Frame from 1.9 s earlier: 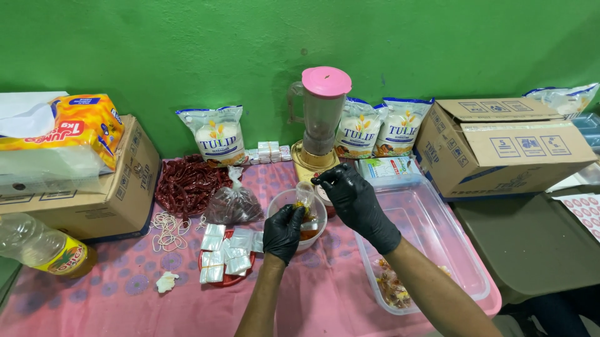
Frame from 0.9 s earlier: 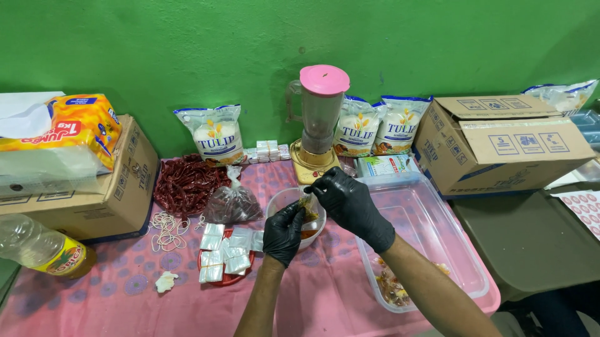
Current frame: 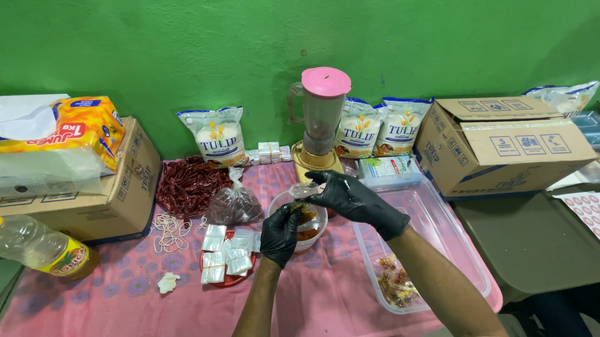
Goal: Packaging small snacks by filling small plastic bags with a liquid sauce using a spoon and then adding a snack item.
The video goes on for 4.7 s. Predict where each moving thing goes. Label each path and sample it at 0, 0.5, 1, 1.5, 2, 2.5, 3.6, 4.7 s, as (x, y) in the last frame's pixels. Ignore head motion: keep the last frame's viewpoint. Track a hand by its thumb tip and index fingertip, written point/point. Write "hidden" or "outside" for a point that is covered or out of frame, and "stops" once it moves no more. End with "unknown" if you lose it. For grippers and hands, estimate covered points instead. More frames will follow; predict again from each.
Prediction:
small clear plastic bag of sauce: (301, 205) (298, 205) (303, 216) (305, 215) (297, 206) (300, 204) (288, 199) (301, 212)
left hand: (303, 208)/(300, 204) (304, 201)/(303, 193) (304, 209)/(309, 207) (304, 207)/(308, 213) (307, 206)/(307, 198) (303, 210)/(309, 213) (291, 204)/(301, 217) (302, 211)/(312, 215)
right hand: (301, 189)/(304, 184) (295, 189)/(299, 189) (289, 208)/(294, 197) (296, 198)/(298, 191) (297, 193)/(298, 184) (297, 189)/(299, 185) (295, 195)/(292, 187) (291, 198)/(299, 205)

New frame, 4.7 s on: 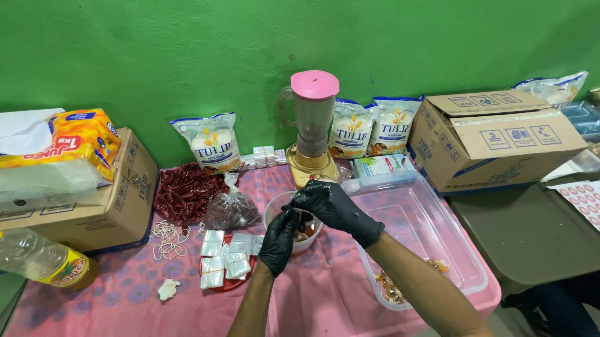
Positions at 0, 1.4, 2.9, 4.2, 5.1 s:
left hand: (298, 213)/(308, 215) (292, 210)/(299, 221) (294, 217)/(287, 220) (293, 212)/(292, 209) (291, 199)/(291, 199)
right hand: (285, 200)/(294, 207) (299, 214)/(289, 204) (287, 199)/(287, 197) (302, 196)/(298, 196) (284, 216)/(285, 221)

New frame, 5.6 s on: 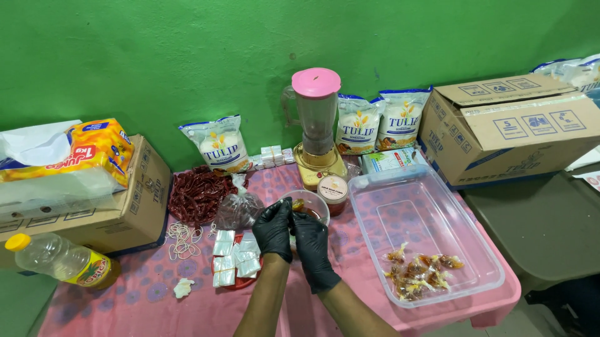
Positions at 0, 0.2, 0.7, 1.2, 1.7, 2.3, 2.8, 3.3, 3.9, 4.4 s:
small clear plastic bag of sauce: (297, 205) (295, 209) (295, 210) (298, 214) (295, 220) (294, 218) (301, 217) (302, 218) (295, 218) (303, 224)
left hand: (294, 200)/(287, 202) (291, 202)/(284, 204) (294, 211)/(289, 210) (295, 211)/(288, 210) (296, 220)/(294, 219) (294, 222)/(295, 218) (295, 214)/(292, 215) (295, 218)/(291, 214) (293, 222)/(293, 216) (302, 231)/(300, 223)
right hand: (288, 223)/(287, 223) (287, 216)/(290, 216) (294, 211)/(298, 213) (294, 222)/(296, 223) (293, 222)/(296, 225) (291, 217)/(298, 225) (292, 225)/(298, 229) (296, 225)/(298, 228) (304, 224)/(303, 219) (309, 224)/(308, 226)

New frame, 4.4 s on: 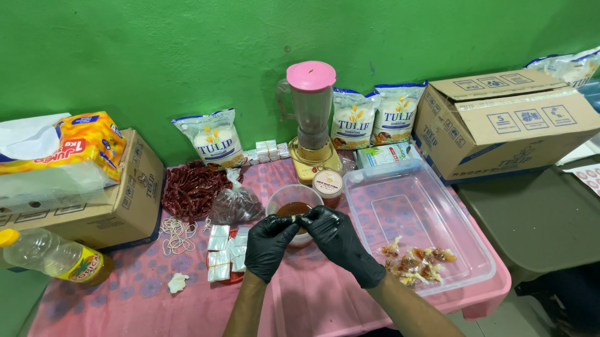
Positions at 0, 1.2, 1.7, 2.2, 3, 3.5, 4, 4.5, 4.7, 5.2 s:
small clear plastic bag of sauce: (296, 220) (304, 235) (297, 226) (301, 237) (304, 243) (307, 245) (316, 249) (314, 249) (312, 249) (316, 243)
left hand: (296, 226)/(294, 219) (300, 228)/(300, 226) (290, 222)/(289, 216) (294, 227)/(294, 221) (299, 232)/(299, 230) (301, 234)/(301, 231) (310, 239)/(312, 235) (303, 237)/(305, 231) (301, 237)/(305, 233) (316, 244)/(312, 232)
right hand: (302, 220)/(301, 222) (306, 227)/(305, 227) (314, 215)/(319, 225) (301, 229)/(300, 220) (308, 234)/(310, 231) (312, 237)/(306, 231) (319, 237)/(319, 236) (310, 234)/(310, 226) (315, 237)/(310, 220) (316, 232)/(316, 226)

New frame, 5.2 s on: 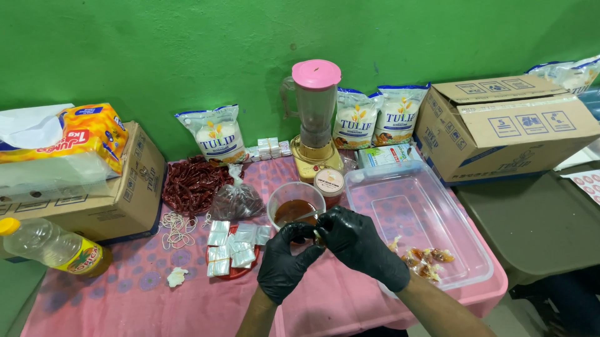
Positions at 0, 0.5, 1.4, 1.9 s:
small clear plastic bag of sauce: (319, 240) (314, 240) (319, 253) (329, 236)
left hand: (319, 241)/(315, 228) (312, 236)/(303, 233) (316, 236)/(316, 231) (328, 233)/(329, 225)
right hand: (319, 229)/(319, 222) (317, 230)/(316, 226) (321, 231)/(319, 227) (337, 221)/(334, 223)

